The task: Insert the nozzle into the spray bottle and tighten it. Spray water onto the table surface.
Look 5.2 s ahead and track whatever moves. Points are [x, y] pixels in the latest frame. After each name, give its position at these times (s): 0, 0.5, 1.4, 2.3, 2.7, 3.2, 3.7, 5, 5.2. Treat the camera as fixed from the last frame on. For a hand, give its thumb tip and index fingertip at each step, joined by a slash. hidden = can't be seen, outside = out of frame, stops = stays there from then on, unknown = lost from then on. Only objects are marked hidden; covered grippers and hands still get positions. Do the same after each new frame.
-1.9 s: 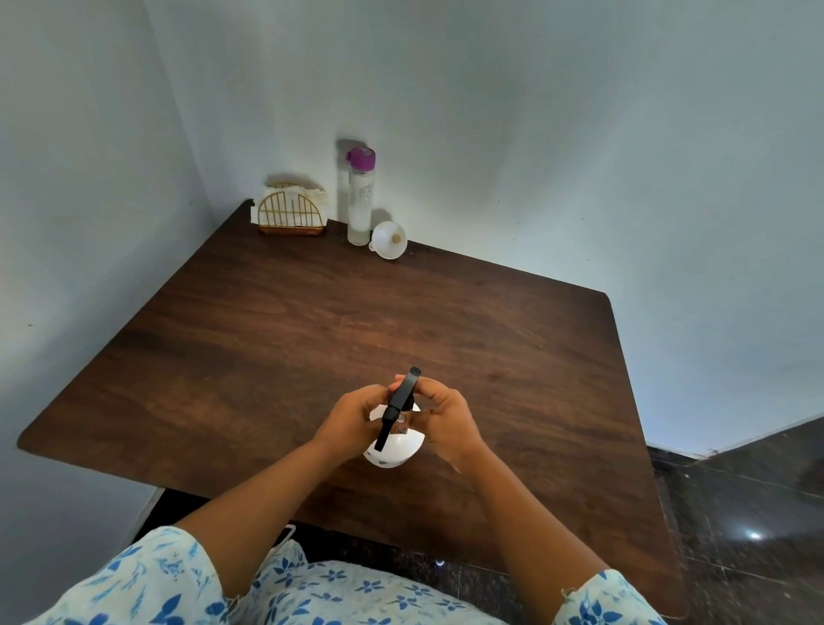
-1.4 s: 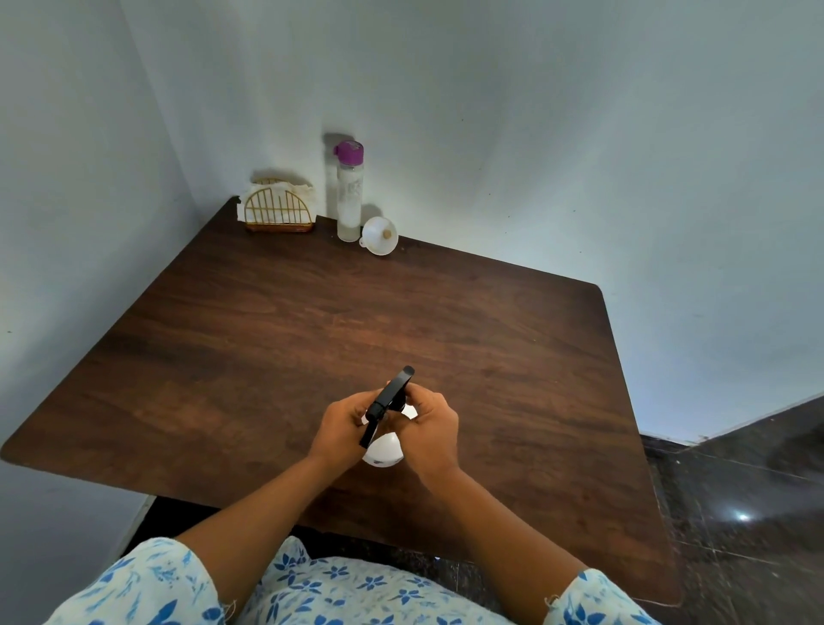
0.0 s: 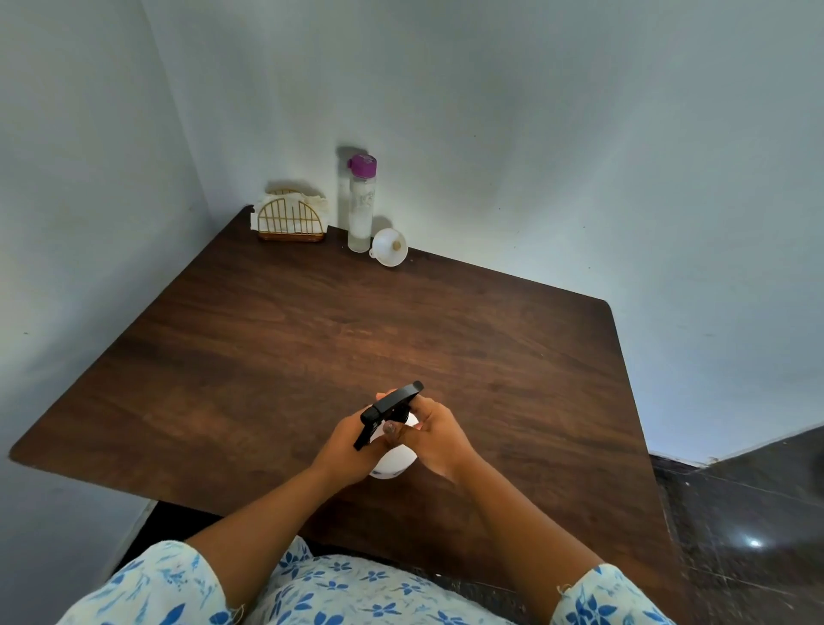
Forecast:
white spray bottle with black trigger nozzle: [394, 451] [397, 445] [415, 479] [394, 479] [384, 461] [413, 475] [440, 478] [427, 482] [431, 484]
left hand: [398, 429]/[401, 408] [413, 437]/[410, 406] [428, 450]/[421, 430] [366, 450]/[355, 437] [351, 432]/[348, 420] [381, 457]/[375, 451] [389, 480]/[363, 458] [372, 509]/[353, 460] [371, 507]/[352, 458]
right hand: [380, 424]/[374, 397] [380, 420]/[388, 405] [393, 424]/[376, 378] [370, 411]/[355, 406] [370, 398]/[353, 388] [394, 417]/[374, 402] [416, 426]/[396, 407] [404, 427]/[383, 414] [412, 428]/[401, 417]

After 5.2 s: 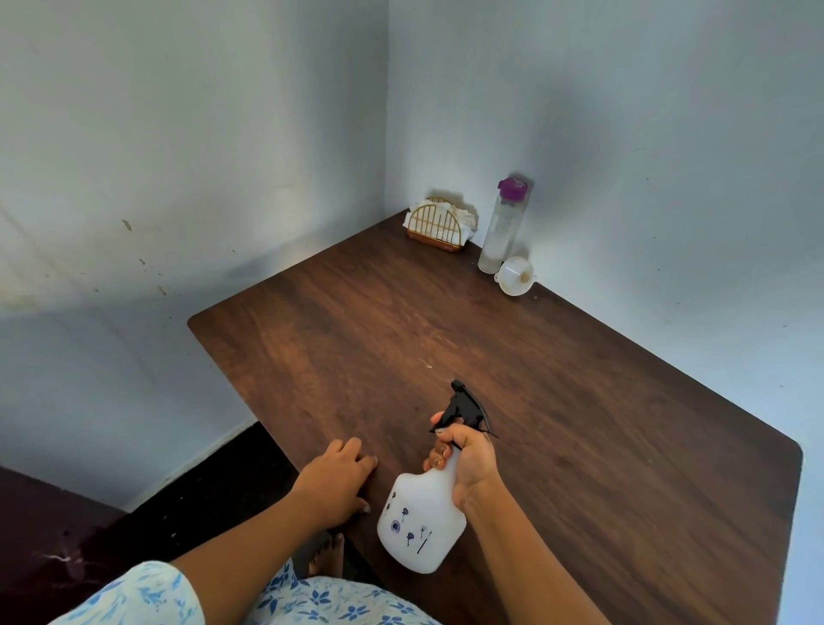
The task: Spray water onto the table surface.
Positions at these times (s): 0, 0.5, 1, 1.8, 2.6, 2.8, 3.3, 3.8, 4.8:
white spray bottle with black trigger nozzle: [426, 508] [435, 523] [484, 581] outside [529, 605] [523, 574] [492, 464] [524, 393] [583, 328]
left hand: [371, 497]/[379, 445] [371, 499]/[378, 446] [405, 528]/[427, 469] [415, 546]/[433, 478] [417, 543]/[436, 483] [418, 538]/[435, 485] [499, 502]/[504, 422] [526, 425]/[540, 352] [573, 335]/[577, 301]
right hand: [436, 443]/[429, 427] [444, 453]/[432, 429] [501, 505]/[486, 478] [558, 572]/[562, 564] [539, 533]/[533, 498] [526, 503]/[524, 473] [495, 410]/[498, 401] [527, 343]/[544, 338] [599, 315]/[604, 305]

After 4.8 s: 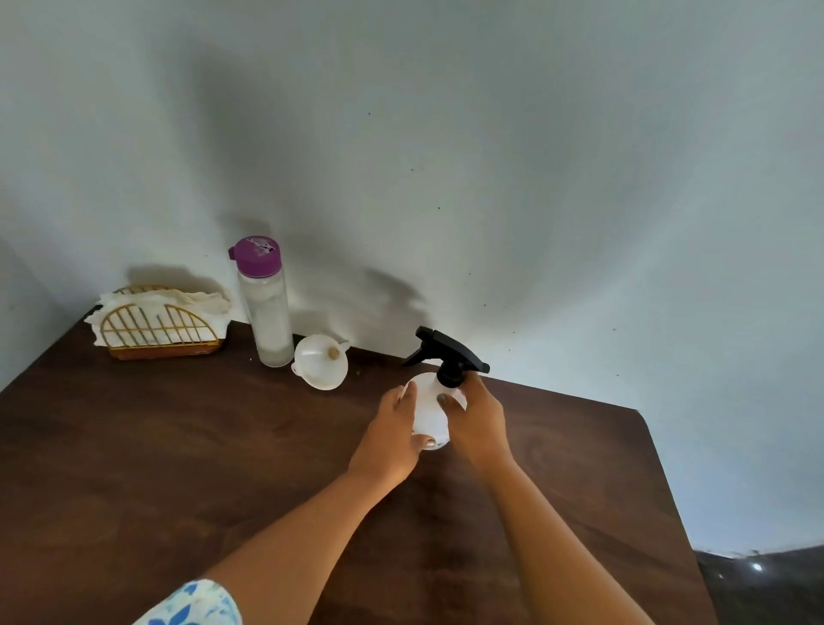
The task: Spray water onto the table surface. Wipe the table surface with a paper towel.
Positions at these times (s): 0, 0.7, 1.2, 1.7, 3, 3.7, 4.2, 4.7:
white spray bottle with black trigger nozzle: [433, 405] [436, 369] [442, 375] stops
white paper towel: hidden hidden hidden hidden [131, 301] [133, 297] [99, 300] [96, 328]
left hand: [428, 427]/[412, 375] [435, 426]/[420, 369] [343, 506]/[337, 448] [122, 527]/[110, 471] [114, 469]/[134, 449] [114, 469]/[135, 453] [115, 468]/[137, 454] [104, 455]/[127, 438]
right hand: [447, 395]/[446, 374] [440, 392]/[464, 361] [336, 481]/[350, 437] [90, 519]/[126, 436] [148, 300]/[157, 297] [162, 289]/[159, 288] [102, 308]/[111, 266] [117, 338]/[125, 339]

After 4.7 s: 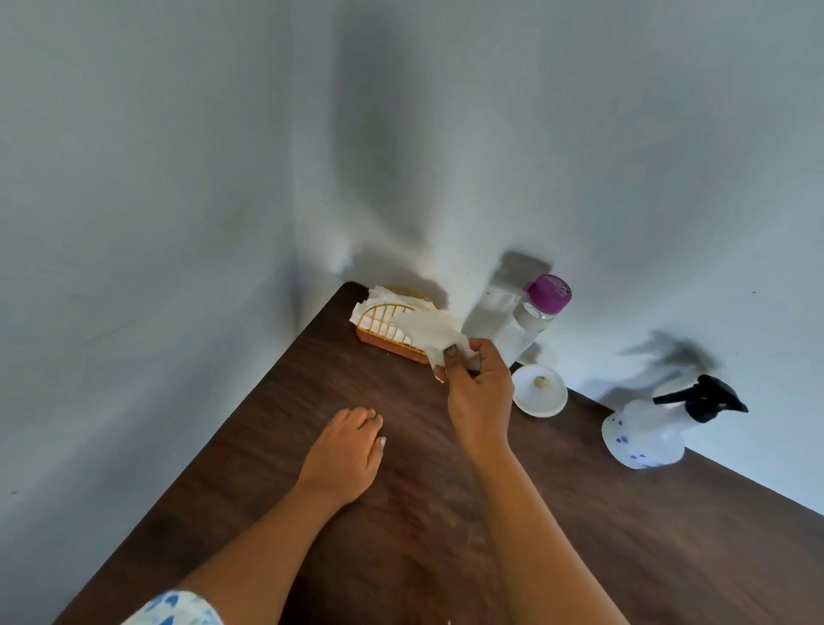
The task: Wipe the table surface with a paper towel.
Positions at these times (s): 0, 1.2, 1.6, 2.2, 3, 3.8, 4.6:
white paper towel: [433, 332] outside outside [355, 522] [383, 553] [261, 571] [345, 528]
left hand: [384, 432]/[382, 417] outside outside outside outside outside outside
right hand: [450, 345]/[453, 347] outside/[348, 615] outside [368, 569]/[350, 506] [385, 609]/[384, 535] outside/[255, 549] [346, 578]/[347, 511]

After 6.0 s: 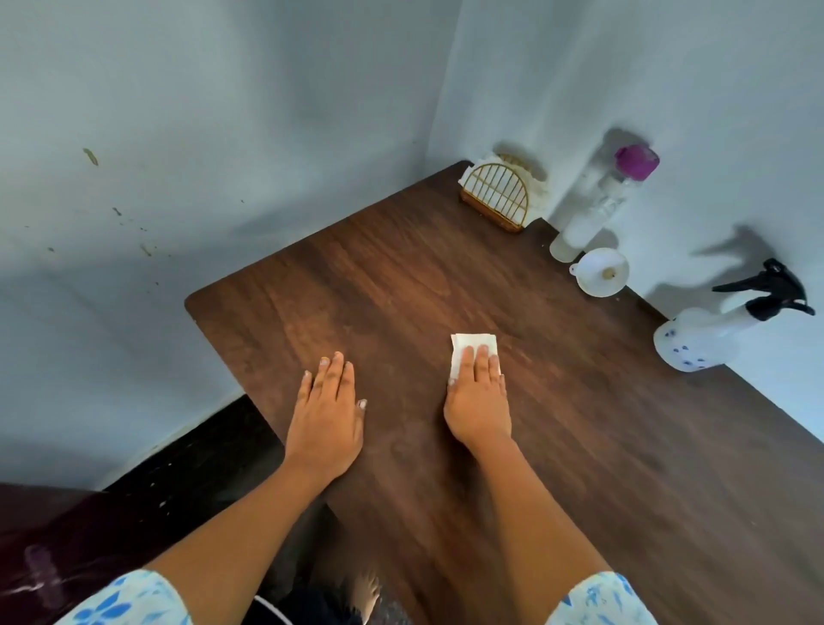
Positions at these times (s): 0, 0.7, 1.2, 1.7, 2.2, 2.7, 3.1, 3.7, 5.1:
white paper towel: [474, 352] [547, 387] [526, 474] [578, 500] [567, 518] [523, 507] [555, 437] [612, 439] [602, 452]
left hand: [361, 393]/[344, 361] [412, 436]/[395, 400] [476, 490]/[459, 446] [593, 520]/[565, 518] [521, 509]/[558, 518] [456, 498]/[454, 456] [452, 492]/[441, 456] [514, 491]/[509, 457] [538, 478]/[523, 449]
right hand: [457, 375]/[475, 344] [540, 419]/[549, 382] [551, 509]/[522, 465] [573, 510]/[565, 481] [580, 518]/[574, 505] [531, 531]/[507, 515] [534, 461]/[539, 417] [612, 452]/[604, 414] [590, 471]/[595, 426]

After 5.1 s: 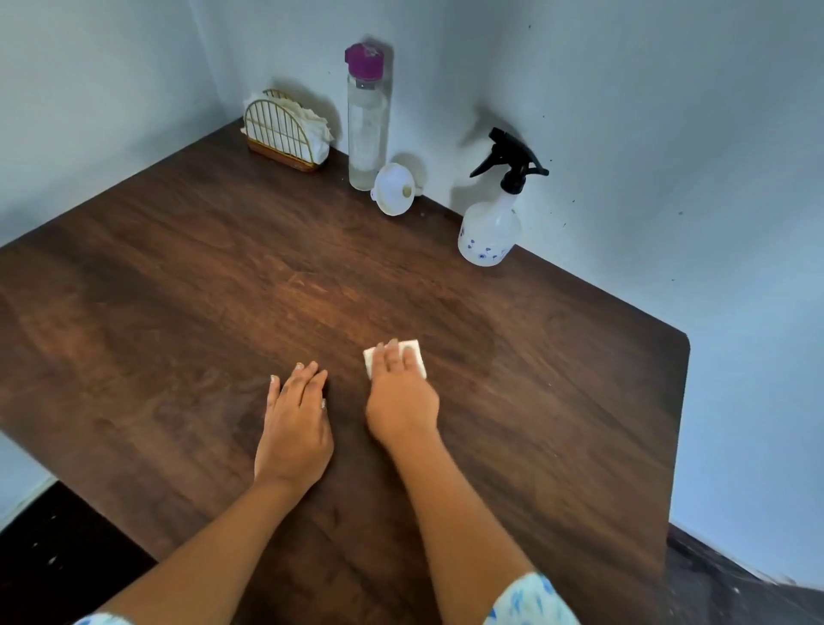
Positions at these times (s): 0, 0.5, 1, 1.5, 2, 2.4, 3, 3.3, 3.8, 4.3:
white paper towel: [395, 358] [351, 411] [348, 463] [420, 470] [488, 444] [505, 359] [500, 360] [447, 419] [558, 474] [711, 624]
left hand: [318, 399]/[319, 377] [292, 430]/[292, 407] [266, 464]/[264, 429] [306, 482]/[305, 452] [366, 458]/[366, 425] [371, 453]/[373, 423] [394, 439]/[396, 408] [416, 429]/[415, 387] [535, 465]/[564, 444] [695, 616]/[697, 616]
right hand: [383, 379]/[388, 336] [334, 439]/[336, 388] [312, 501]/[328, 446] [397, 483]/[413, 445] [454, 463]/[484, 423] [466, 370]/[500, 341] [477, 371]/[502, 340] [462, 429]/[452, 420] [554, 484]/[565, 466] outside/[722, 612]

